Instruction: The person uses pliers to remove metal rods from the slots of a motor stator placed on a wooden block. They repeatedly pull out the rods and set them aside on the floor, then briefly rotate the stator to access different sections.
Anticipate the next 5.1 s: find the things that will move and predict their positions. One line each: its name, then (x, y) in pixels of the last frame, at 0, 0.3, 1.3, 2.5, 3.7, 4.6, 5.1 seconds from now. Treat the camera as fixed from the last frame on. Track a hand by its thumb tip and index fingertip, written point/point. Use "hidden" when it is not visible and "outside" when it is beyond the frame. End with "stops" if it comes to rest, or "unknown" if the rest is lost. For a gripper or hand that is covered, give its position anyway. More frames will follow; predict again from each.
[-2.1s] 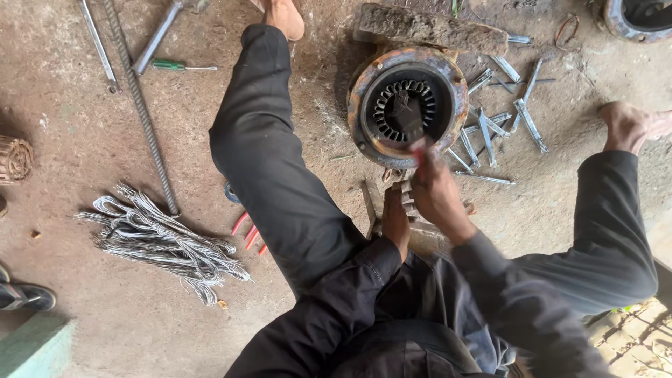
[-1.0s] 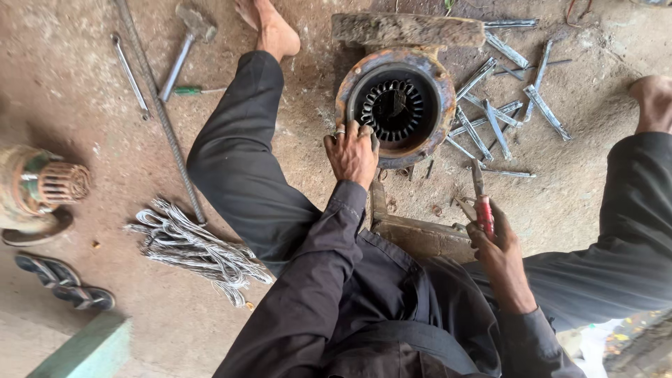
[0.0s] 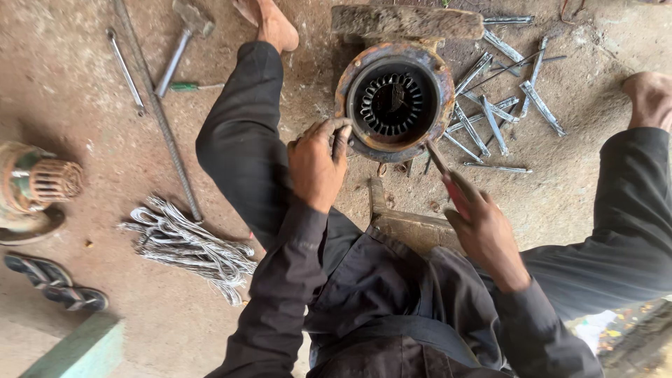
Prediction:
red-handled combination pliers: (448, 181) (413, 140) (433, 157) (384, 149) (507, 211) (392, 158) (374, 143)
left hand: (347, 131)/(345, 124) (341, 119)/(340, 112) (344, 111)/(346, 103) (380, 142)/(390, 155) (378, 144)/(392, 150) (384, 144)/(394, 153) (369, 140)/(383, 149)
right hand: (446, 213)/(454, 175) (444, 163)/(410, 139) (436, 192)/(441, 162) (393, 159)/(384, 166) (528, 249)/(495, 243) (399, 173)/(389, 179) (377, 143)/(363, 151)

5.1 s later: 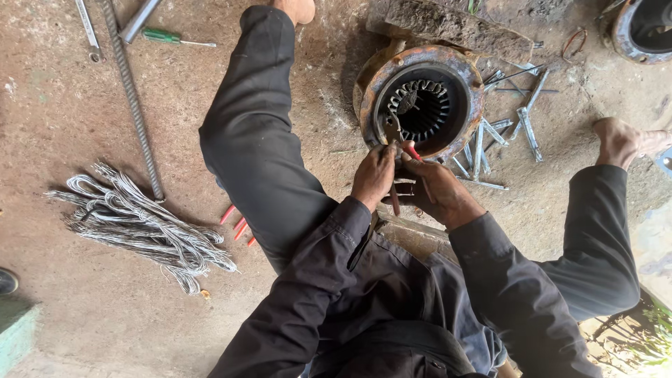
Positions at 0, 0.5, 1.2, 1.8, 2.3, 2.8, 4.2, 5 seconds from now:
red-handled combination pliers: (401, 152) (400, 147) (553, 268) (520, 257) (506, 244) (481, 263) (407, 142) (510, 238)
silvery slot strip: hidden hidden (553, 157) (527, 165) (523, 164) (482, 137) hidden hidden
silvery slot strip: hidden hidden hidden hidden hidden hidden (390, 104) (487, 137)
left hand: (388, 146)/(395, 156) (389, 144)/(401, 154) (425, 165)/(418, 162) (389, 123)/(392, 109) (511, 174)/(497, 156) (495, 168)/(463, 180) (391, 131)/(406, 143) (383, 113)/(374, 103)
right hand: (407, 153)/(386, 157) (406, 147)/(392, 168) (561, 284)/(535, 276) (515, 276)/(499, 273) (501, 269)/(481, 259) (482, 291)/(466, 273) (413, 153)/(398, 170) (519, 263)/(497, 255)

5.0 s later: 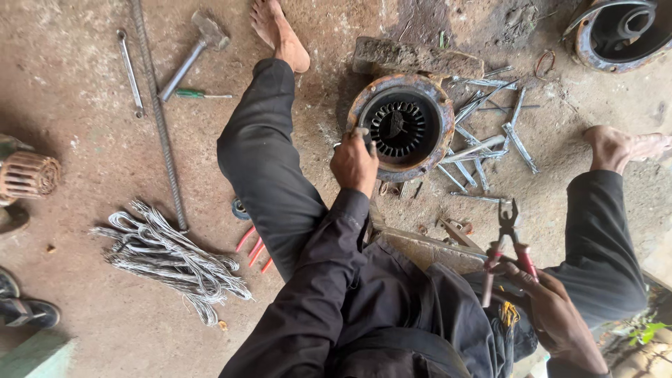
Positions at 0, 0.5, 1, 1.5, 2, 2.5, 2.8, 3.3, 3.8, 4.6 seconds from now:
red-handled combination pliers: (509, 247) (394, 169) (388, 158) (416, 183) (506, 269) (428, 190) (392, 151) (393, 148) (505, 262) (407, 165)
silvery slot strip: hidden hidden hidden (389, 135) (475, 190) hidden hidden hidden hidden hidden
silvery slot strip: hidden hidden hidden hidden hidden hidden hidden (391, 119) (506, 153) (476, 143)
right hand: (521, 270)/(500, 266) (397, 180)/(384, 179) (390, 164)/(382, 170) (419, 200)/(413, 223) (510, 294)/(495, 288) (430, 207)/(413, 203) (393, 162)/(382, 162) (389, 148)/(385, 165) (513, 284)/(494, 284) (412, 182)/(396, 181)

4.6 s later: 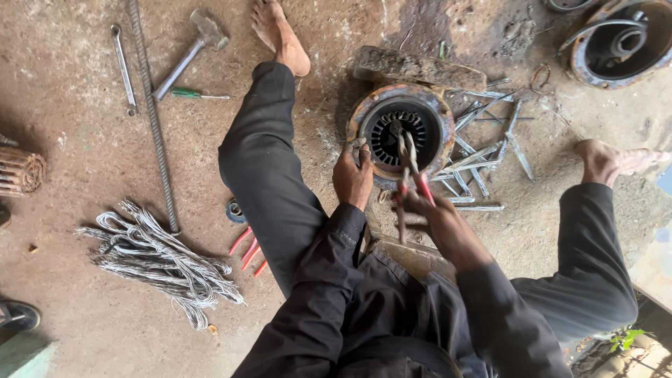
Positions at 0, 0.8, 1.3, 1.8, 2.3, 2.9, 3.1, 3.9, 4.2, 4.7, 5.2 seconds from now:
red-handled combination pliers: (411, 176) (396, 155) (396, 151) (396, 148) (415, 183) (518, 288) (498, 287) (496, 277) (430, 203) (433, 196) (438, 203)
silvery slot strip: hidden hidden hidden (388, 115) (391, 126) (517, 196) (482, 203) hidden hidden hidden hidden
left hand: (366, 147)/(364, 142) (366, 142)/(366, 138) (367, 144)/(367, 139) (367, 144)/(367, 139) (366, 140)/(365, 135) (376, 146)/(369, 138) (397, 140)/(391, 124) (423, 185)/(417, 169) (374, 156)/(367, 146) (385, 127)/(378, 120) (380, 109)/(373, 108)
right hand: (415, 194)/(399, 192) (399, 160)/(386, 166) (404, 156)/(386, 166) (407, 145)/(387, 156) (423, 195)/(405, 197) (528, 302)/(503, 299) (509, 304)/(483, 299) (500, 295)/(478, 290) (434, 221)/(416, 216) (434, 213)/(420, 209) (441, 224)/(425, 219)

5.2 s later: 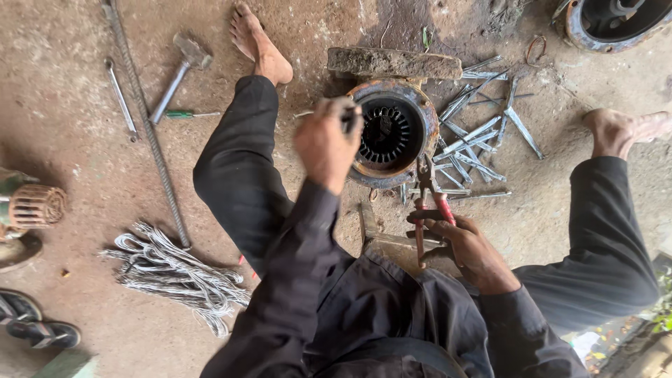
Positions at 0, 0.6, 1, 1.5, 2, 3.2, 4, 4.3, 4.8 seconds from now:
red-handled combination pliers: (429, 197) (442, 216) (414, 190) (388, 158) (386, 149) (508, 280) (429, 223) (393, 158) (388, 147)
left hand: (356, 109)/(349, 109) (365, 120)/(356, 102) (338, 132)/(334, 124) (349, 123)/(347, 114) (353, 121)/(348, 112) (357, 119)/(354, 111) (375, 116)/(371, 109) (361, 114)/(358, 105) (361, 109)/(357, 99)
right hand: (433, 220)/(418, 215) (444, 237)/(430, 228) (417, 217)/(402, 209) (388, 179)/(380, 174) (389, 161)/(373, 162) (502, 290)/(481, 288) (433, 233)/(413, 229) (396, 168)/(376, 160) (404, 146)/(379, 150)

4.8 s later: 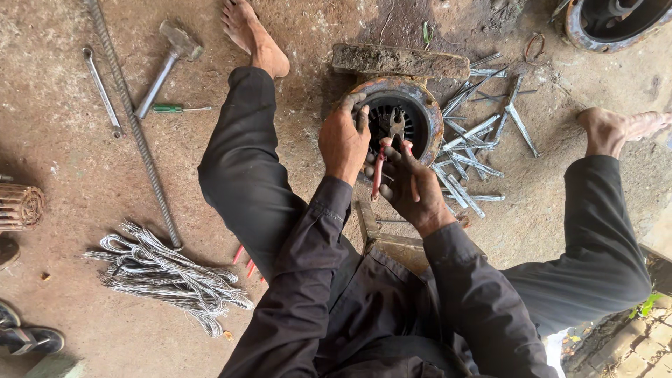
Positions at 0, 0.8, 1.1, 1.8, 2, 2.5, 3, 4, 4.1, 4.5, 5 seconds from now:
red-handled combination pliers: (394, 147) (483, 256) (432, 195) (438, 123) (436, 114) (427, 113) (432, 114) (448, 169) (433, 174) (397, 155) (389, 143)
rusty motor stator: (391, 128) (387, 133) (387, 131) (385, 131) (385, 131) (377, 131) (366, 129) (386, 127) stops
left hand: (365, 107)/(361, 97) (373, 103)/(368, 88) (374, 107)/(370, 95) (375, 103)/(370, 91) (376, 102)/(371, 90) (370, 104)/(360, 86) (360, 107)/(355, 96) (416, 139)/(420, 140) (415, 145)/(426, 162) (377, 153)/(378, 158) (375, 139)/(378, 138)
right hand: (410, 146)/(384, 150) (533, 301)/(470, 275) (434, 218)/(420, 219) (456, 145)/(441, 123) (444, 128)/(447, 107) (464, 130)/(426, 114) (464, 126)/(425, 118) (456, 196)/(451, 197) (446, 206)/(434, 204) (401, 171)/(389, 189) (394, 154)/(382, 168)

